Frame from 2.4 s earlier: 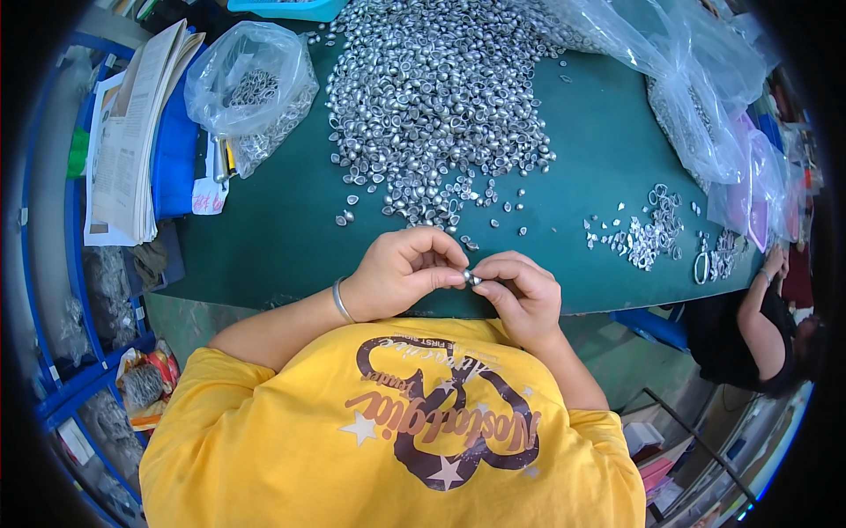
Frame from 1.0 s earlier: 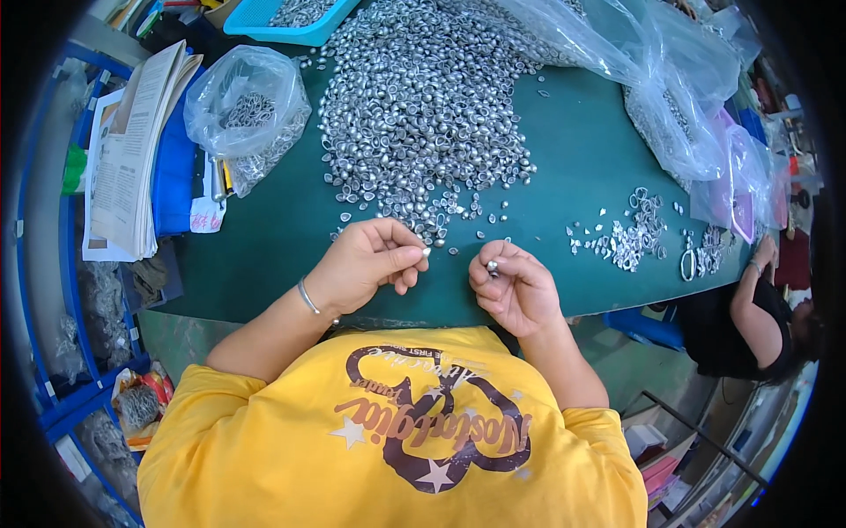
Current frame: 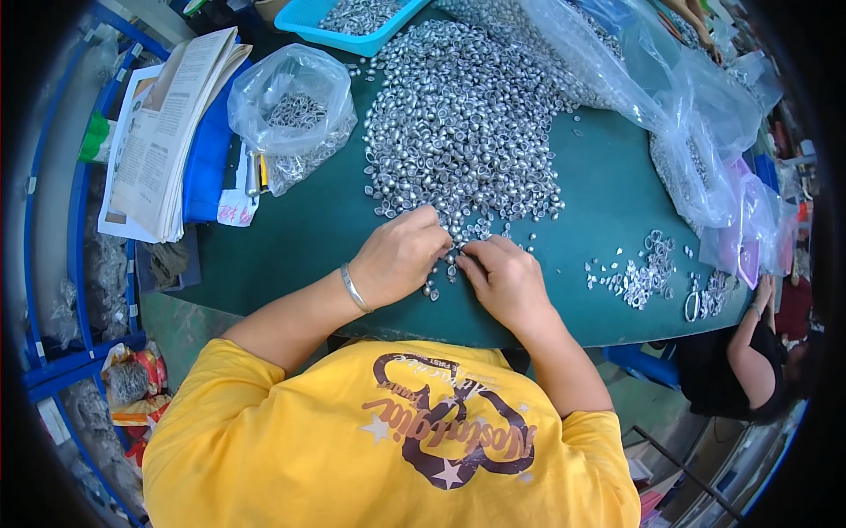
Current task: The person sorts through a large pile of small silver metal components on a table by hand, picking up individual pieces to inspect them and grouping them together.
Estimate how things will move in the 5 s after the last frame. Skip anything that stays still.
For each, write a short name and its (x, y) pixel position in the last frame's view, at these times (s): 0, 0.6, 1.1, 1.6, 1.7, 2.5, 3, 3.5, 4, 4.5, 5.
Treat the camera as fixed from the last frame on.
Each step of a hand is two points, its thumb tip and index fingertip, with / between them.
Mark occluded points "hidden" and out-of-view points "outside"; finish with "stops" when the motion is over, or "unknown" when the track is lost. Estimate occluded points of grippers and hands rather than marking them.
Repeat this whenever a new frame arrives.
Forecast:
small silver metal caps: hidden hidden (435, 241) (442, 250) (444, 252) (430, 252) (423, 241) (418, 248) (417, 261) (435, 235) (421, 223)
small silver metal caps: hidden (502, 261) hidden hidden hidden (468, 224) hidden hidden hidden hidden hidden
large clear plastic bag of silver parts: (568, 53) (568, 53) (568, 53) (568, 53) (568, 53) (568, 53) (568, 53) (568, 53) (542, 41) (545, 25) (577, 37)
left hand: (440, 249)/(445, 244) (449, 250)/(451, 246) (424, 238)/(432, 234) (437, 237)/(451, 232) (436, 237)/(448, 233) (423, 226)/(446, 233) (432, 208)/(445, 226) (430, 212)/(443, 233) (432, 227)/(447, 250) (432, 237)/(454, 223) (401, 180)/(464, 188)
right hand: (469, 260)/(471, 255) (508, 247)/(498, 247) (481, 254)/(474, 250) (469, 259)/(465, 251) (466, 258)/(462, 250) (468, 225)/(466, 216) (614, 102)/(615, 90) (652, 12)/(650, 3) (570, 5)/outside outside (444, 254)/(432, 235)

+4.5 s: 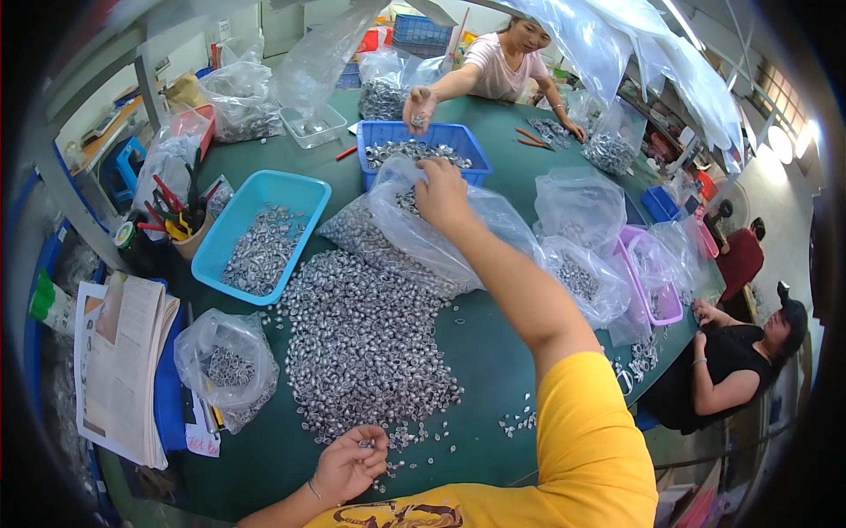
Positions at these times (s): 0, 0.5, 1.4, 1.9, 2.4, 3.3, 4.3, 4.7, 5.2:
small silver metal caps: (366, 445) (352, 440) (326, 430) (359, 428) (394, 424) hidden hidden hidden hidden
large clear plastic bag of silver parts: (410, 227) (436, 305) stops
left hand: (364, 447)/(378, 432) (326, 413)/(376, 407) (317, 406)/(333, 405) (375, 433)/(389, 424) (310, 418)/(297, 396) (338, 422)/(340, 417) (363, 460)/(368, 456) (386, 469)/(385, 456) (395, 466)/(395, 463)
right hand: (420, 187)/(416, 167) (376, 460)/(362, 452) (402, 415)/(400, 409) (383, 402)/(349, 408) (407, 407)/(376, 397) (410, 415)/(387, 396) (415, 446)/(410, 441) (420, 451)/(415, 446) (438, 434)/(435, 430)

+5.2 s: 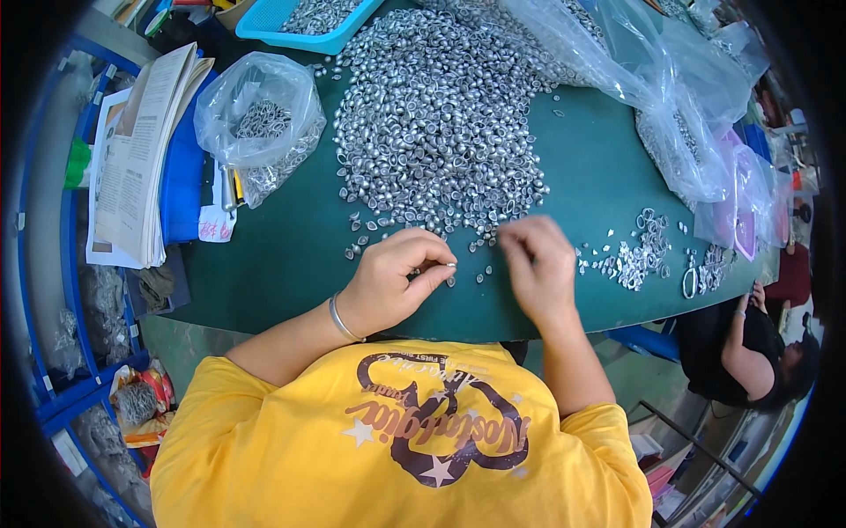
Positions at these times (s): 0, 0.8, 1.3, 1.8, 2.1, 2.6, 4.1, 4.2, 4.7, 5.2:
small silver metal piece: (451, 265) (471, 268) (443, 253) (452, 259) (442, 263) hidden hidden hidden hidden hidden
handful of silver metal caps: hidden hidden hidden hidden hidden hidden hidden (428, 236) (426, 245) (381, 233)
handful of silver metal caps: hidden hidden hidden hidden hidden hidden (467, 275) (471, 274) (481, 261) (492, 246)
left hand: (445, 268)/(447, 263) (460, 270)/(460, 266) (433, 257)/(441, 248) (441, 260)/(445, 248) (439, 259)/(443, 253) (375, 181)/(385, 171) (412, 244)/(416, 239) (418, 243)/(425, 232) (412, 240)/(429, 231) (411, 241)/(412, 236)
right hand: (507, 240)/(505, 233) (482, 260)/(476, 251) (491, 205)/(493, 203) (467, 256)/(463, 249) (452, 269)/(453, 258) (492, 243)/(487, 231) (470, 277)/(472, 262) (473, 277)/(471, 264) (449, 250)/(447, 244) (481, 256)/(475, 247)

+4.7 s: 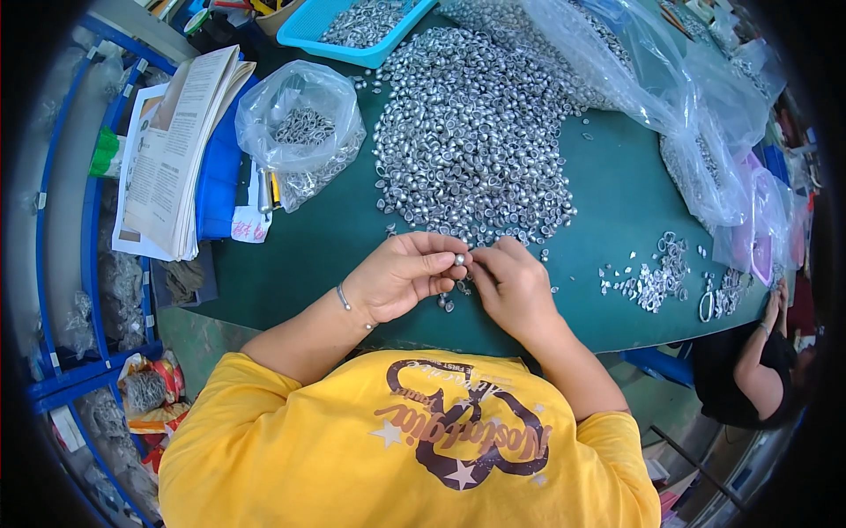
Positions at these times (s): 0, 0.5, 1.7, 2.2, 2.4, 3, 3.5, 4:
handful of silver metal caps: (459, 260) (415, 245) (431, 257) (443, 264) (447, 267) (396, 249) (425, 270) hidden
handful of silver metal caps: (510, 277) (521, 264) (501, 291) (474, 274) (464, 267) (472, 278) (480, 288) (498, 275)
left hand: (445, 254)/(462, 247) (444, 255)/(445, 250) (419, 251)/(426, 246) (429, 264)/(432, 256) (441, 269)/(442, 263) (409, 253)/(407, 247) (438, 277)/(437, 275) (401, 270)/(398, 265)
right hand: (479, 266)/(478, 259) (510, 272)/(506, 264) (499, 287)/(485, 289) (469, 254)/(467, 248) (472, 272)/(467, 261) (467, 289)/(470, 287) (487, 288)/(479, 290) (481, 282)/(473, 282)

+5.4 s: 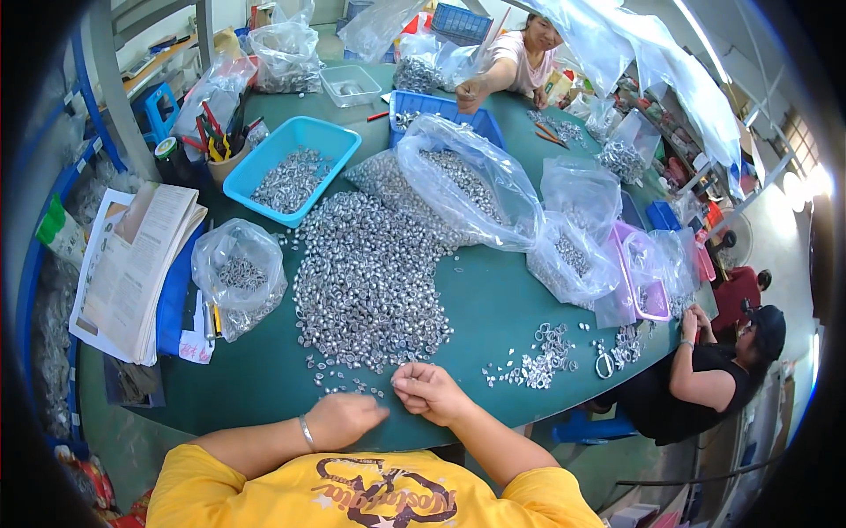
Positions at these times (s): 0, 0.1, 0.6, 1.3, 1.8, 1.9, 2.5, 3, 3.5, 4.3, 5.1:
handful of silver metal caps: hidden hidden (369, 379) (349, 380) (335, 380) (334, 377) (326, 378) (326, 378) (331, 379) (332, 379) hidden
silver metal ring: hidden hidden hidden hidden hidden hidden (494, 120) (491, 115) (498, 117) (511, 116) (620, 376)
left hand: (374, 421)/(386, 418) (378, 398)/(379, 393) (380, 386)/(379, 383) (373, 383)/(360, 382) (368, 380)/(352, 380) (366, 378)/(350, 378) (356, 377)/(341, 377) (357, 378)/(341, 378) (360, 381)/(345, 380) (361, 378)/(344, 378) (343, 359)/(336, 360)
right hand: (398, 379)/(395, 381) (399, 378)/(394, 379) (391, 377)/(387, 365) (368, 381)/(372, 378) (504, 162)/(500, 169) (518, 131)/(515, 136) (495, 119)/(496, 127) (495, 110)/(490, 124) (497, 115)/(505, 127) (515, 118)/(518, 119) (620, 375)/(618, 377)

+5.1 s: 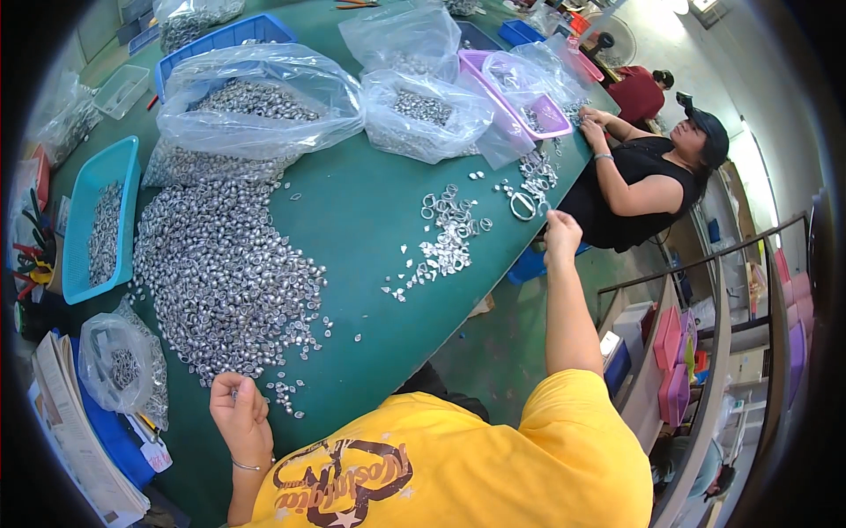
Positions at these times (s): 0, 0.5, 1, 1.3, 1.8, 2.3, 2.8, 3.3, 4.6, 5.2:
handful of silver metal caps: hidden hidden (265, 379) (273, 380) (229, 398) (263, 404) (296, 407) (289, 407) hidden hidden
handful of silver metal caps: hidden hidden (467, 221) (401, 255) hidden hidden hidden (310, 393) hidden hidden
silver metal ring: (546, 210) (502, 211) hidden hidden hidden hidden hidden hidden hidden hidden
left hand: (245, 379)/(241, 383) (244, 378)/(242, 382) (225, 370)/(258, 346) (233, 373)/(266, 340) (217, 399)/(219, 380) (284, 413)/(276, 408) (296, 413)/(290, 405) (284, 412)/(288, 400) (284, 381)/(281, 380) (282, 379)/(277, 381)
right hand: (546, 210)/(544, 211) (508, 211)/(508, 212) (507, 199)/(460, 186) (415, 238)/(380, 218) (353, 318)/(350, 332) (312, 417)/(310, 408) (305, 397)/(307, 395) (306, 379)/(299, 385) (291, 381)/(288, 374) (293, 376)/(289, 370)

